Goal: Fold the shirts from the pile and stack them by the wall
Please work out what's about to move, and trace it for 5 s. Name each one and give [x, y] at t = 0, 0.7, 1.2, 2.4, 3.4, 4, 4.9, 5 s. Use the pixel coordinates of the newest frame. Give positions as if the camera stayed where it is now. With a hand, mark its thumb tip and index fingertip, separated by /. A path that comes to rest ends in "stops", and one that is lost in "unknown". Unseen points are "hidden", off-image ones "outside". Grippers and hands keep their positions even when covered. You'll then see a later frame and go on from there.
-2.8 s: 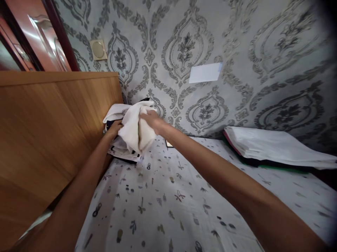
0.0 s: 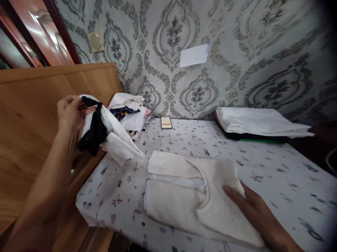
cream sleeveless shirt with lace trim: [195, 195] [190, 193] [201, 199] [198, 185] [211, 199] [214, 212] [207, 209] [205, 206]
right hand: [222, 186]/[219, 180] [219, 198]/[217, 177] [279, 191]/[270, 175] [219, 167]/[215, 155] outside [266, 237]/[254, 206] [295, 208]/[278, 199] [244, 184]/[234, 175]

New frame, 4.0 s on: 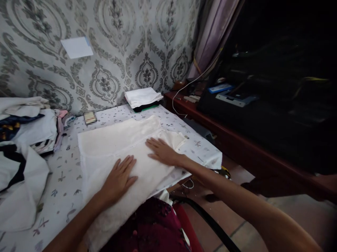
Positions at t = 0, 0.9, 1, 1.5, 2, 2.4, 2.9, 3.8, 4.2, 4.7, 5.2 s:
cream sleeveless shirt with lace trim: [129, 161] [128, 162] [128, 162] [131, 161] [131, 159] [132, 160] [132, 165] [131, 169] [132, 169] [127, 166] [130, 166]
left hand: [136, 176]/[137, 161] [112, 182]/[116, 166] [113, 163]/[115, 152] [91, 141]/[91, 136] [89, 131]/[90, 133] [86, 156]/[90, 157] [88, 163]/[90, 163] [107, 150]/[104, 141] [100, 155]/[90, 147] [99, 204]/[102, 183] [105, 225]/[113, 210]
right hand: [150, 154]/[146, 144] [159, 134]/[156, 134] [142, 135]/[139, 133] [148, 120]/[145, 117] unknown

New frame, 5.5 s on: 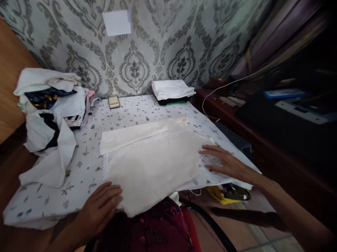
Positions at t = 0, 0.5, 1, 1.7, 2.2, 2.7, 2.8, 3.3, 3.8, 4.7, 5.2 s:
cream sleeveless shirt with lace trim: [150, 161] [148, 151] [150, 147] [145, 148] [144, 147] [149, 146] [151, 145] [152, 148] [150, 149] [149, 145] [143, 149]
left hand: [111, 201]/[122, 198] [101, 156]/[111, 158] [110, 160]/[108, 158] unknown
right hand: [205, 165]/[198, 154] [202, 157]/[198, 151] [202, 145]/[202, 146] [205, 140]/[202, 140] [202, 135]/[199, 133] [207, 132]/[203, 127] [208, 132]/[203, 127] [192, 127]/[188, 124] [161, 130]/[157, 131] [164, 144]/[166, 145] [162, 138]/[162, 140]

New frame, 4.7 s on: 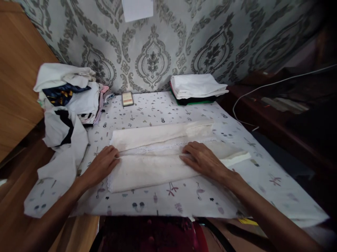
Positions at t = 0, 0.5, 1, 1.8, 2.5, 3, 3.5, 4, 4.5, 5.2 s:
cream sleeveless shirt with lace trim: [164, 155] [156, 158] [154, 153] [156, 151] [160, 151] [161, 153] [168, 154] [160, 154] [150, 158] [149, 157]
left hand: [118, 157]/[117, 161] [118, 155]/[119, 146] unknown
right hand: [182, 155]/[184, 156] [179, 147]/[179, 149] [203, 142]/[203, 129] [161, 136]/[165, 123] [225, 121]/[220, 117] [244, 155]/[247, 155] [244, 152]/[254, 152] [216, 148]/[214, 146] [161, 167]/[157, 170] [154, 176]/[150, 171]

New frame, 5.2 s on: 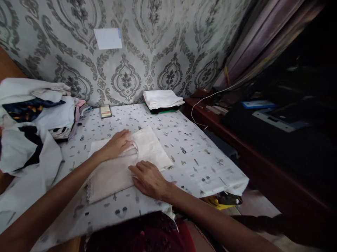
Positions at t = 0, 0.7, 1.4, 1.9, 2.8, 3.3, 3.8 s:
left hand: [131, 142]/[132, 133] [138, 168]/[139, 147] [145, 126]/[142, 125] [152, 126]/[152, 121] [151, 124]/[151, 119] [148, 143]/[143, 127] [151, 149]/[149, 139]
right hand: [134, 177]/[131, 173] [120, 154]/[123, 142] [118, 153]/[122, 142] [117, 153]/[123, 141] [117, 153]/[123, 142] [139, 133]/[134, 131] [166, 179]/[164, 169]

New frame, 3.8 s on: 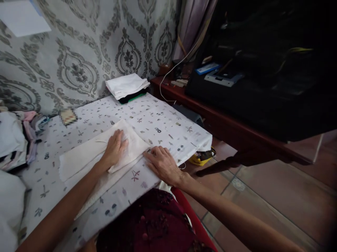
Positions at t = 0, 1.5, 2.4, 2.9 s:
cream sleeveless shirt with lace trim: [104, 162] [108, 162] [109, 162] [106, 153]
left hand: [127, 141]/[124, 132] [133, 132]/[134, 124] [103, 138]/[104, 135] [96, 132]/[95, 129]
right hand: [146, 163]/[144, 155] [124, 161]/[120, 150] [140, 144]/[146, 144] [133, 134]/[136, 133]

